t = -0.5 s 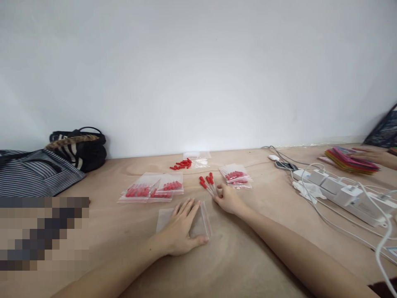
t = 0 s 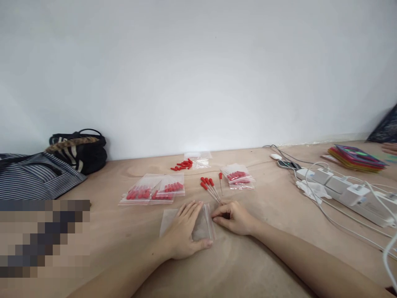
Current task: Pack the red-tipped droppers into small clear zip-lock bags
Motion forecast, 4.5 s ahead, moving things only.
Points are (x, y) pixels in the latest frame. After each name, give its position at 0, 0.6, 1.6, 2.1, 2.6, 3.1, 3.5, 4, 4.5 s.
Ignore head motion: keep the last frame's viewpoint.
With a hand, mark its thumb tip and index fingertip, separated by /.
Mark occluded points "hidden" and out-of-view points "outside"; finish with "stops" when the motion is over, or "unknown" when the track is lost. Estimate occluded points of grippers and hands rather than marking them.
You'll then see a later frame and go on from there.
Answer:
red-tipped dropper: (221, 183) (221, 183) (221, 183) (223, 174) (223, 169) (206, 213) (193, 221) stops
left hand: (210, 244)/(203, 204) (211, 244)/(202, 205) (200, 234)/(199, 204) (199, 234)/(200, 206) (201, 236)/(200, 206) (200, 235)/(200, 206) (202, 235)/(201, 204) (189, 238)/(188, 207) (190, 238)/(189, 210)
right hand: (216, 220)/(212, 221) (215, 226)/(208, 222) (216, 248)/(200, 219) unknown

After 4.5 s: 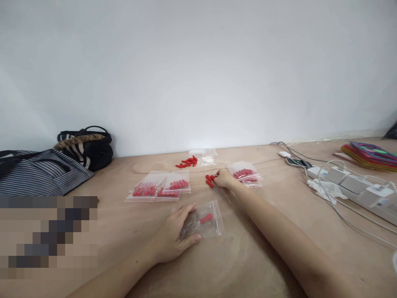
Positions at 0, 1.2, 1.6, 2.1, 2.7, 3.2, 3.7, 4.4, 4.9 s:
red-tipped dropper: (220, 184) (216, 218) (204, 222) (202, 226) (202, 226) (202, 226) (202, 226) hidden hidden
red-tipped dropper: (216, 185) (216, 185) (216, 185) (216, 182) (233, 190) (224, 202) (225, 202) (204, 220) hidden
right hand: (212, 182)/(213, 182) (218, 220)/(222, 213) (216, 210)/(214, 213) (211, 177)/(215, 173) (233, 174)/(230, 172) (235, 185)/(234, 184) (233, 189)/(234, 188) (208, 218)/(209, 223) (217, 188)/(218, 187)

